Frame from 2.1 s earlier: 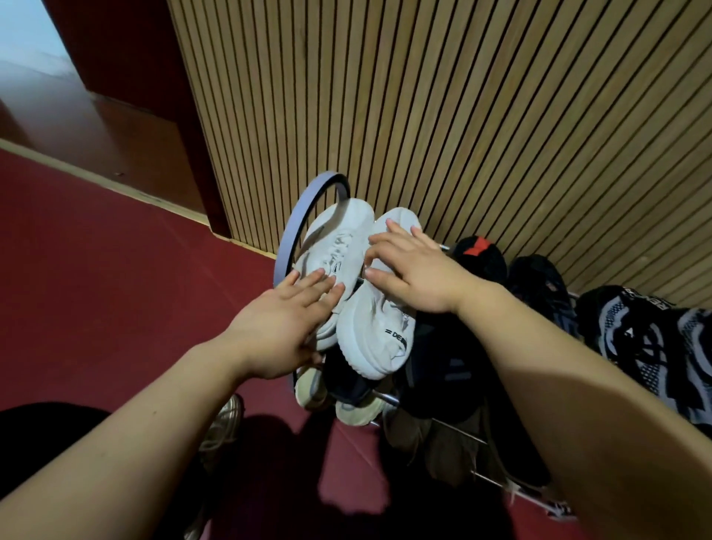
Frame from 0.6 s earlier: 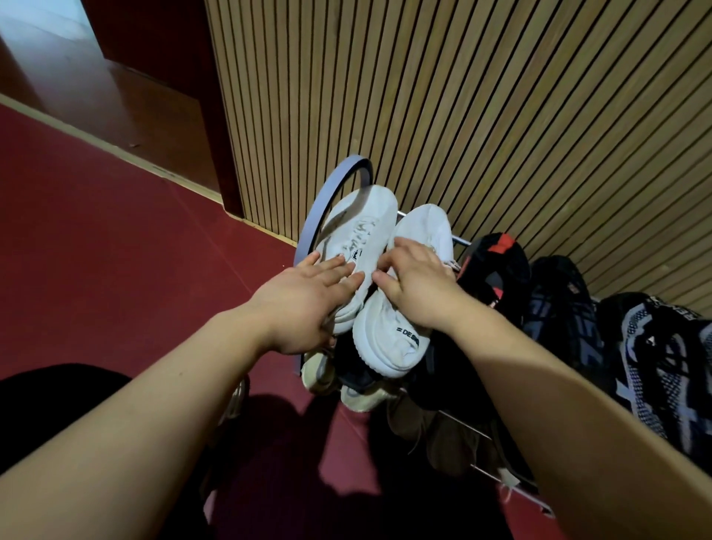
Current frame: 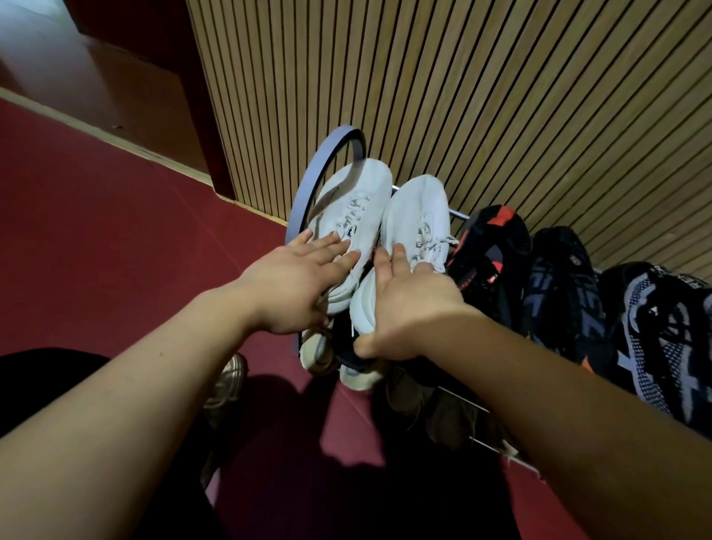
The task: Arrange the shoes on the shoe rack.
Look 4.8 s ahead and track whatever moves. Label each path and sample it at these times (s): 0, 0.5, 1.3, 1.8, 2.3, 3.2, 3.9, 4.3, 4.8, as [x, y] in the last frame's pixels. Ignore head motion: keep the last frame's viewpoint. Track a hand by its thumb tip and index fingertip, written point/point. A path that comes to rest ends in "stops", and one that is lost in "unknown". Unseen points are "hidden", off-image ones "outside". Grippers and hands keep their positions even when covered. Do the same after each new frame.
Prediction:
white sneaker: [405, 256] [408, 252] [450, 292] stops
black sneaker with orange marks: [563, 303] [563, 303] [589, 322] [637, 334] [668, 337] [620, 272] [517, 225] [482, 232] [487, 235]
black sneaker with red heel stripe: [487, 267] [487, 267] [487, 267] [487, 267] [487, 267] [487, 267] [487, 267] [508, 309] [543, 305]
left hand: [338, 310]/[362, 237] [331, 307]/[372, 242] [454, 280]/[448, 236] [457, 276]/[452, 241] [456, 283]/[455, 249] [446, 220]/[435, 180] [459, 300]/[425, 173] [439, 290]/[424, 201] [442, 297]/[419, 193]
right hand: [355, 346]/[378, 242] [346, 324]/[375, 237] [485, 384]/[527, 314] [570, 352]/[587, 288] [594, 336]/[612, 276] [561, 291]/[606, 201] [477, 247]/[438, 185] [436, 327]/[507, 263] [478, 321]/[540, 254]

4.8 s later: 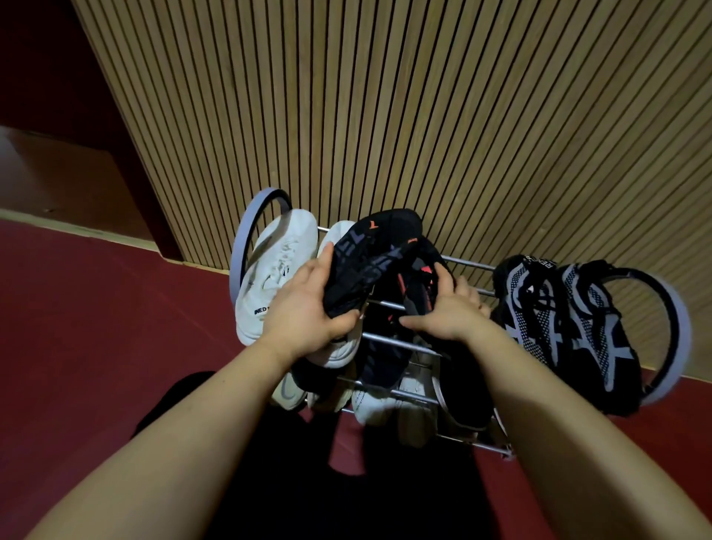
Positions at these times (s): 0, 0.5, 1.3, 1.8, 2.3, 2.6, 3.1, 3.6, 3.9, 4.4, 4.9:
black sneaker with orange marks: [367, 258] [360, 261] [361, 261] [361, 265] [406, 291] [407, 287] [406, 294] stops
black sneaker with red heel stripe: [432, 301] [473, 285] [463, 320] [468, 314] [475, 316] [471, 310] [471, 302] [471, 310] stops
black and white patterned sneaker: [528, 315] [528, 315] [528, 315] [528, 315] [528, 315] [528, 315] [528, 315] [528, 315] [528, 315] [528, 315] [564, 297]
left hand: [361, 310]/[330, 234] [357, 300]/[326, 233] [360, 294]/[332, 236] [353, 323]/[344, 243] [434, 350]/[429, 289] [428, 350]/[425, 291] [402, 377]/[404, 307] [384, 360]/[414, 295] [390, 359]/[408, 305] [463, 331]/[464, 291] [462, 332]/[463, 296]
right hand: [402, 325]/[439, 263] [498, 326]/[486, 243] [476, 348]/[421, 334] [393, 359]/[428, 317] [432, 369]/[449, 324] [430, 368]/[442, 337] [428, 344]/[444, 305] [437, 355]/[446, 326] [444, 351]/[444, 321] [505, 358]/[535, 336] [513, 352]/[556, 322]

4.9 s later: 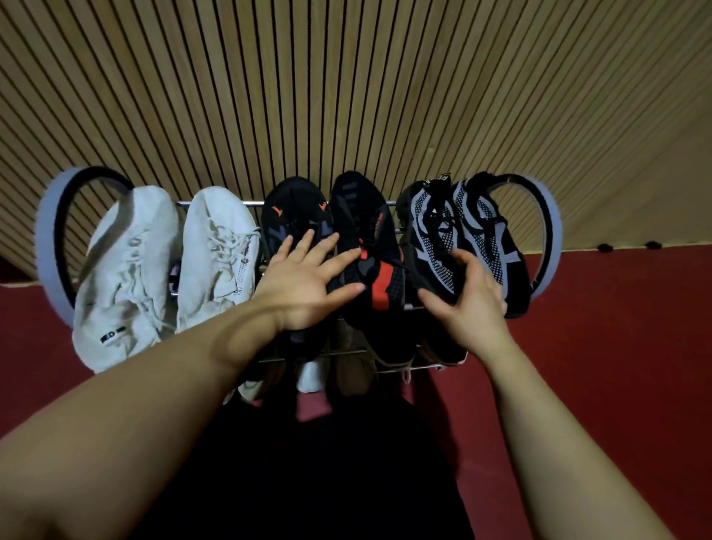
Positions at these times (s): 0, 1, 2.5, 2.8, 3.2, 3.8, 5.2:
black and white patterned sneaker: [432, 245] [416, 252] [368, 231] [357, 238] [366, 241] [359, 256] [359, 256]
black and white patterned sneaker: [489, 243] [489, 243] [489, 243] [489, 243] [489, 243] [475, 256] [232, 259]
left hand: [362, 287]/[361, 245] [316, 235]/[296, 190] [287, 238]/[278, 209] [300, 258]/[294, 221] [283, 235]/[296, 224] [313, 273]/[303, 234] [261, 325]/[227, 225]
right hand: [419, 289]/[453, 247] [416, 313]/[437, 253] [386, 258]/[335, 203] [355, 279]/[318, 212] [395, 254]/[325, 238] [435, 263]/[490, 221] [299, 228]/[254, 166]

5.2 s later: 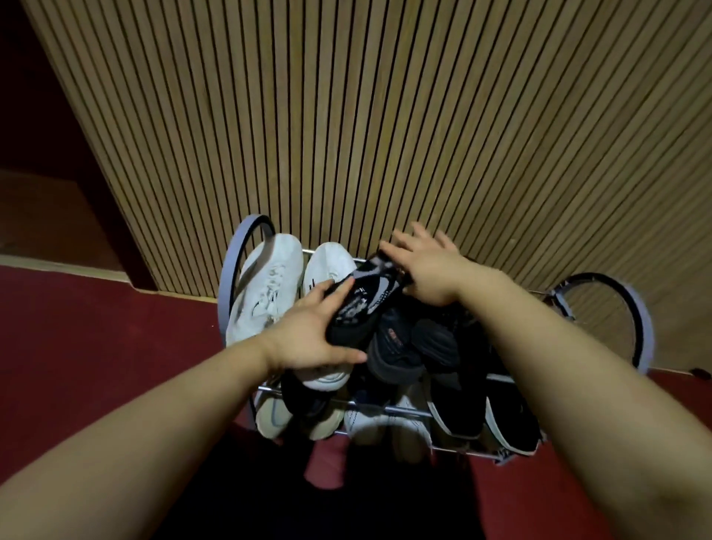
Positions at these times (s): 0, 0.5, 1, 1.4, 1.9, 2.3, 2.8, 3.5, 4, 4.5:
black and white patterned sneaker: [443, 323] [454, 303] [562, 335] [563, 338] [566, 337] [569, 342] [570, 329] [570, 337] [559, 334] [567, 332]
black and white patterned sneaker: [370, 295] [389, 289] [531, 288] [557, 332] [544, 326] [534, 327] [526, 328] [524, 329] [517, 325] [518, 328]
left hand: [367, 355]/[353, 272] [383, 334]/[370, 279] [533, 336]/[494, 288] [588, 379]/[518, 321] [572, 397]/[497, 343] [541, 413]/[544, 326] [558, 401]/[536, 322] [546, 399]/[531, 333] [542, 399]/[531, 326] [541, 387]/[537, 317]
right hand: [405, 284]/[380, 232] [417, 323]/[457, 281] [551, 386]/[564, 349] [556, 387]/[576, 354] [550, 394]/[572, 368] [559, 393]/[578, 371] [563, 386]/[572, 359] [565, 319]/[562, 286] [540, 316]/[532, 297] [548, 330]/[562, 314]

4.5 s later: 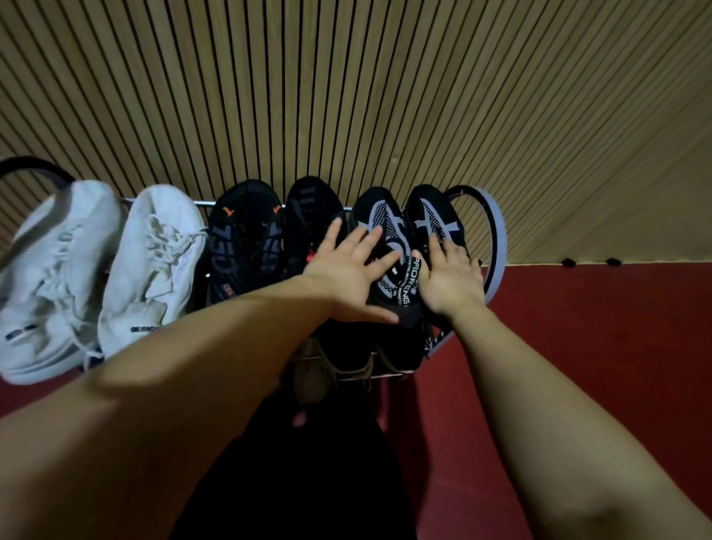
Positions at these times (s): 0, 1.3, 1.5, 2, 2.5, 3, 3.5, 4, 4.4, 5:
black sneaker with red heel stripe: hidden [254, 321] [254, 321] [261, 317] [267, 337] [271, 342] [258, 399] [213, 407] [132, 362] [168, 351]
black sneaker with orange marks: [142, 372] [142, 372] [142, 372] [142, 372] [142, 372] [142, 372] [142, 372] [142, 372] [159, 375] [236, 363]
left hand: [402, 314]/[401, 241] [258, 423]/[285, 380] [191, 421]/[204, 368] [172, 413]/[163, 353] [180, 425]/[164, 354] [174, 428]/[163, 354] [211, 422]/[197, 337] [171, 449]/[190, 368] [150, 381]/[111, 346] [183, 373]/[150, 346]
right hand: [416, 253]/[433, 233] [372, 340]/[419, 315] [304, 381]/[344, 343] [240, 340]/[281, 332] [234, 357]/[300, 323] [269, 387]/[312, 329] [284, 458]/[296, 370] [263, 438]/[250, 366] [165, 394]/[221, 346] [291, 359]/[296, 339]

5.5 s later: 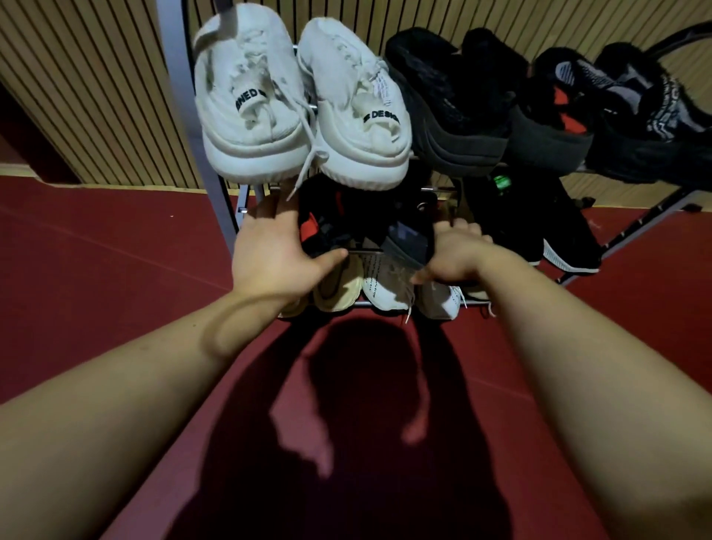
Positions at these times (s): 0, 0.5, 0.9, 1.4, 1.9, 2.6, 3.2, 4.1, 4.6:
black sneaker with red heel stripe: [325, 217] [310, 218] [313, 209] [306, 218] [317, 235] [326, 230] [325, 222] stops
black sneaker with orange marks: [405, 225] [379, 223] [397, 224] [379, 228] [404, 236] [385, 231] [390, 226] stops
black sneaker with green tag and white sole: [503, 215] [503, 215] [503, 215] [503, 215] [503, 215] [503, 215] [503, 215] [488, 219] [522, 233]
left hand: [345, 247]/[296, 202] [343, 243]/[286, 213] [340, 226]/[288, 202] [322, 227]/[268, 210] [323, 296]/[293, 224] [343, 280]/[308, 227] [373, 248]/[341, 186] [381, 256]/[363, 197] [390, 257]/[363, 190]
right hand: [411, 273]/[435, 228] [373, 258]/[400, 229] [427, 248]/[422, 191] [391, 272]/[382, 204] [403, 247]/[384, 220] [364, 265]/[387, 207] [470, 223]/[509, 207] [442, 232]/[513, 213] [507, 289]/[557, 229]

